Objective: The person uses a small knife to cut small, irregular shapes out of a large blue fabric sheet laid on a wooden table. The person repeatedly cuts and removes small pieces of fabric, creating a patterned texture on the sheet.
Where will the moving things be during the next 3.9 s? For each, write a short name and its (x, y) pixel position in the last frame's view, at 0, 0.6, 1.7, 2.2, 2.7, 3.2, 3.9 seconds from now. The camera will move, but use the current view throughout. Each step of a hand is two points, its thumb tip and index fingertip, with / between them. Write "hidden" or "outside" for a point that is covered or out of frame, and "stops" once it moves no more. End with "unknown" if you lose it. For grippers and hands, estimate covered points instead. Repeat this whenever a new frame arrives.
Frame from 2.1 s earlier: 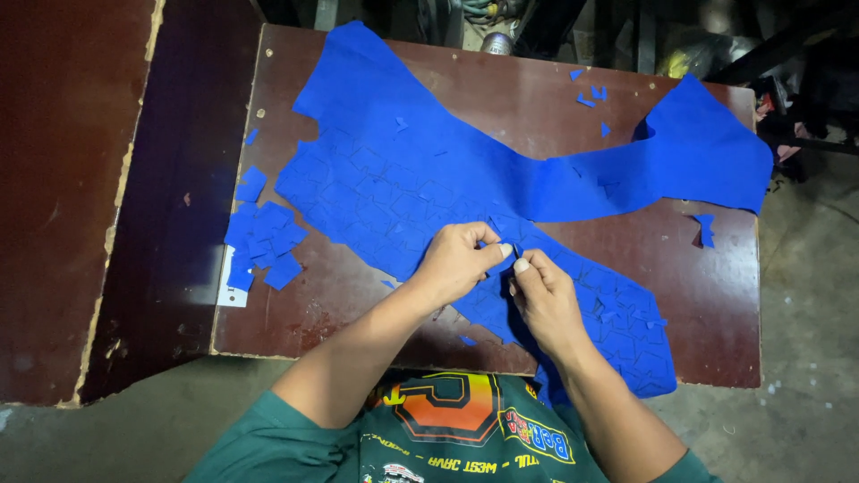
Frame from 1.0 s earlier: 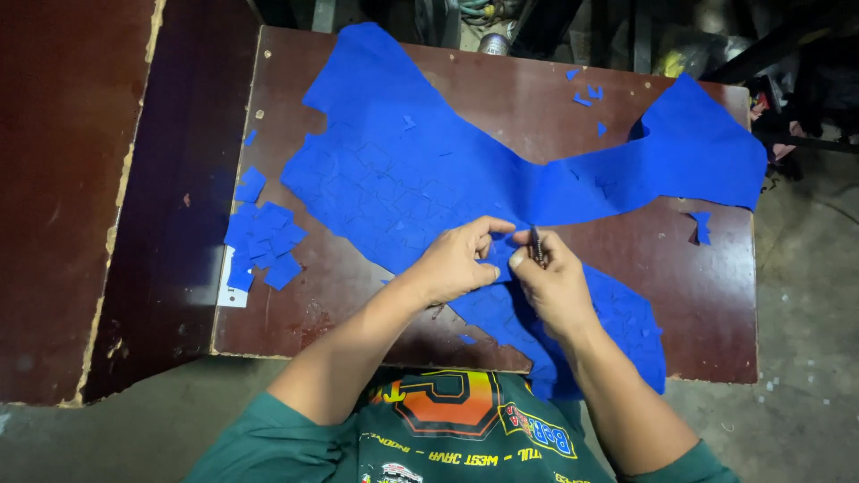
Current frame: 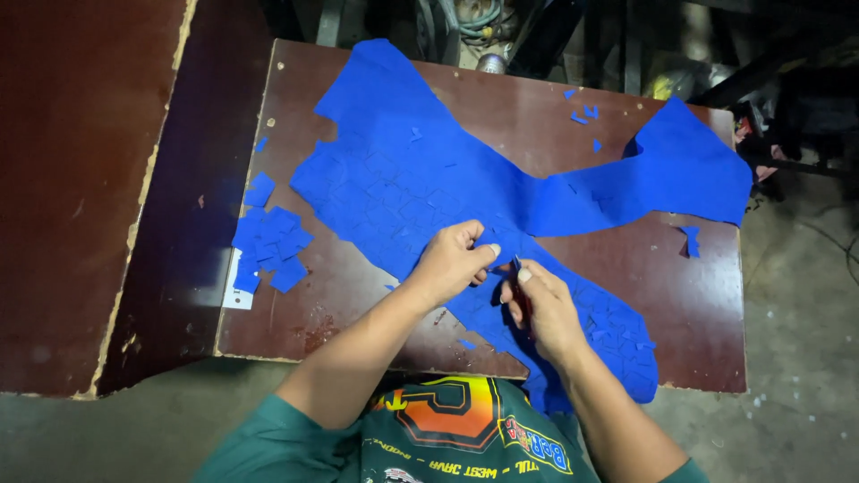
right hand: (522, 272)/(500, 266) (512, 272)/(497, 276) (512, 274)/(499, 279) (514, 274)/(501, 282) (516, 274)/(504, 283) (518, 272)/(503, 280) (529, 267)/(508, 263)

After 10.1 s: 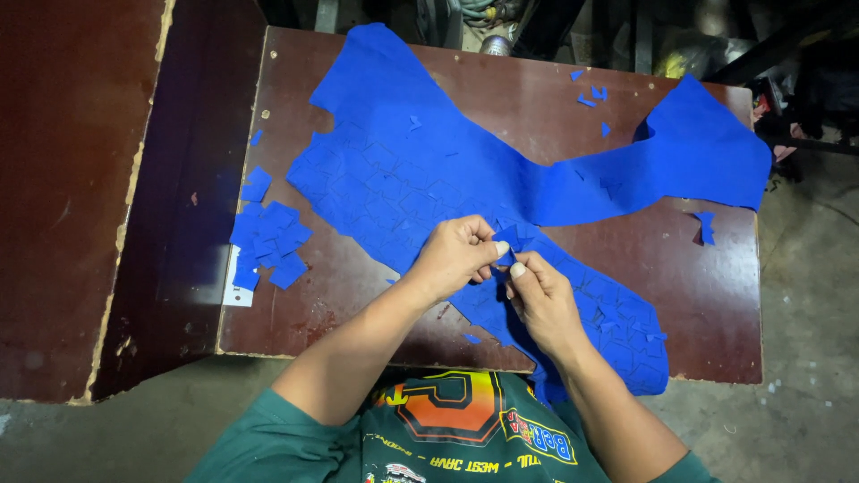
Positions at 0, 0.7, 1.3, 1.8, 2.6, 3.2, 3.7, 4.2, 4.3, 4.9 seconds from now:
small black thread snips: (514, 260) (524, 267) (517, 260) (516, 256) (511, 257) (513, 256) (516, 255) (538, 255) stops
left hand: (498, 250)/(496, 251) (499, 250)/(502, 243) (494, 239)/(495, 234) (497, 245)/(500, 234) (500, 249)/(503, 242) (505, 249)/(508, 245) (503, 252)/(507, 248) (497, 248)/(507, 237) (495, 247)/(509, 235) (497, 256)/(501, 236)
right hand: (518, 266)/(502, 270) (509, 275)/(511, 274) (521, 268)/(502, 265) (520, 265)/(501, 264) (516, 266)/(500, 267) (519, 262)/(503, 268) (519, 263)/(503, 268) (543, 253)/(521, 251) (545, 252)/(524, 243) (512, 267)/(514, 258)

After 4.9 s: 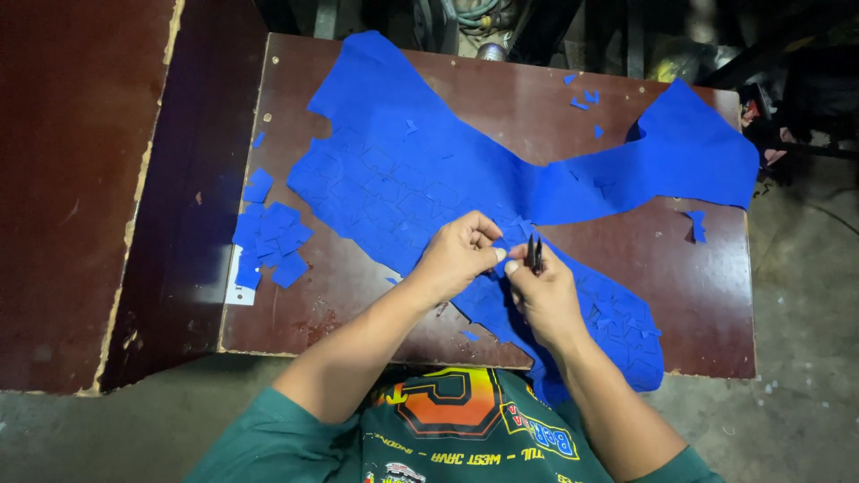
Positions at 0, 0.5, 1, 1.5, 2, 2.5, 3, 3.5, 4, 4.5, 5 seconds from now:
large blue fabric sheet: (467, 190) (467, 190) (467, 190) (467, 189) (467, 189) (467, 190) (467, 190) (472, 176) (485, 153) (478, 147) (474, 146)
small black thread snips: (534, 255) (517, 257) (513, 250) (512, 250) (512, 250) (528, 254) (529, 257) (544, 244) (578, 261) (563, 246) (560, 246)
small blue fabric cutout: hidden (499, 260) (500, 263) (500, 265) (499, 271) (499, 259) (280, 219) hidden hidden hidden hidden
left hand: (494, 255)/(498, 235) (494, 246)/(496, 233) (495, 248)/(497, 237) (495, 251)/(498, 239) (497, 256)/(500, 244) (492, 248)/(497, 234) (265, 227)/(266, 219) (484, 286)/(476, 245) (456, 220)/(451, 179) (452, 235)/(450, 215) (518, 325)/(539, 308)
right hand: (509, 265)/(511, 257) (523, 261)/(503, 259) (519, 257)/(500, 266) (517, 257)/(501, 267) (517, 254)/(501, 268) (534, 246)/(512, 251) (535, 255)/(510, 253) (551, 238)/(526, 234) (568, 270)/(584, 249) (554, 256)/(568, 237) (551, 255)/(563, 234)

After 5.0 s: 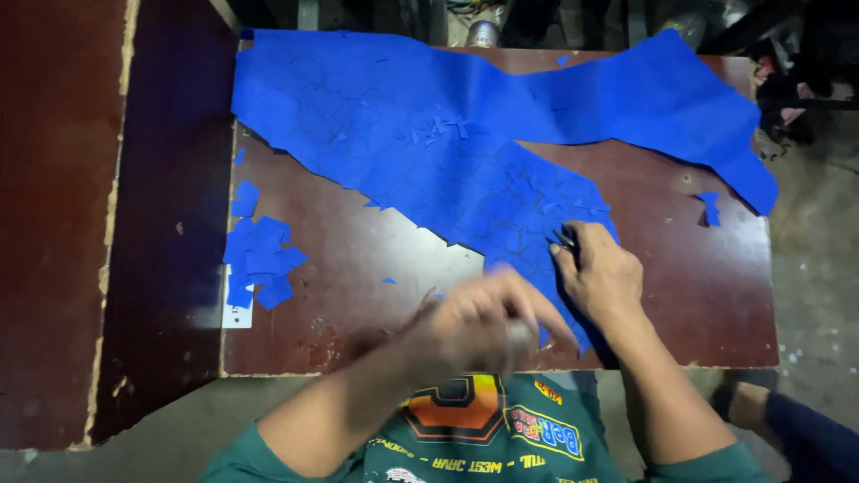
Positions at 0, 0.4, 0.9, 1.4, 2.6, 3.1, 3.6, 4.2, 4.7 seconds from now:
large blue fabric sheet: (467, 144) (467, 144) (467, 144) (482, 145) (505, 142) (507, 141) (507, 139) (503, 130) (499, 129)
small black thread snips: (565, 240) (565, 244) (563, 241) (564, 240) (566, 308) (576, 312) (585, 306) (592, 278) (591, 294)
left hand: (522, 339)/(543, 319) (542, 394)/(571, 410) (507, 279)/(512, 269) (517, 277)/(482, 254) (558, 293)/(545, 289) (561, 301)/(551, 298) (572, 287)/(566, 296) (576, 261)/(572, 269) (574, 275)/(567, 278)
right hand: (556, 250)/(568, 227) (562, 252)/(572, 229) (556, 253)/(566, 228) (555, 252)/(568, 226) (570, 309)/(547, 335) (582, 315)/(560, 339) (591, 311)/(565, 317) (593, 283)/(569, 294) (596, 296)/(575, 297)

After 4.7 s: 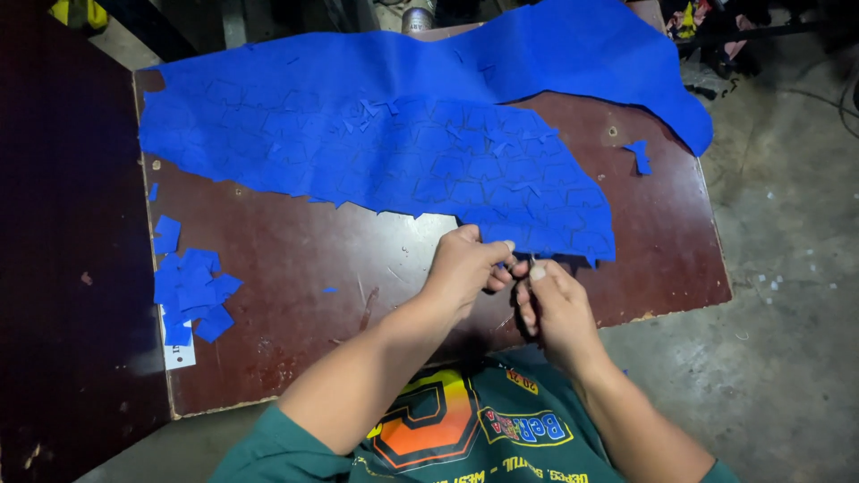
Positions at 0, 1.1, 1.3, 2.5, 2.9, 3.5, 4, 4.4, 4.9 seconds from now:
large blue fabric sheet: (397, 119) (408, 116) (413, 115) (425, 118) (421, 120) (424, 120) (426, 120) (432, 122) (432, 125)
small black thread snips: (532, 267) (528, 285) (538, 274) (538, 269) (540, 267) stops
left hand: (510, 251)/(505, 256) (516, 231)/(503, 257) (520, 232)/(499, 263) (525, 244)/(521, 274) (518, 243)/(513, 275) (516, 248)/(509, 273) (517, 248)/(507, 274) (521, 249)/(508, 277) (519, 251)/(507, 281)
right hand: (537, 268)/(517, 273) (533, 286)/(510, 285) (541, 272)/(518, 274) (540, 273)/(520, 284) (541, 271)/(520, 283) (542, 272)/(521, 282) (543, 270)/(523, 280) (545, 268)/(525, 295) (544, 267)/(527, 300)

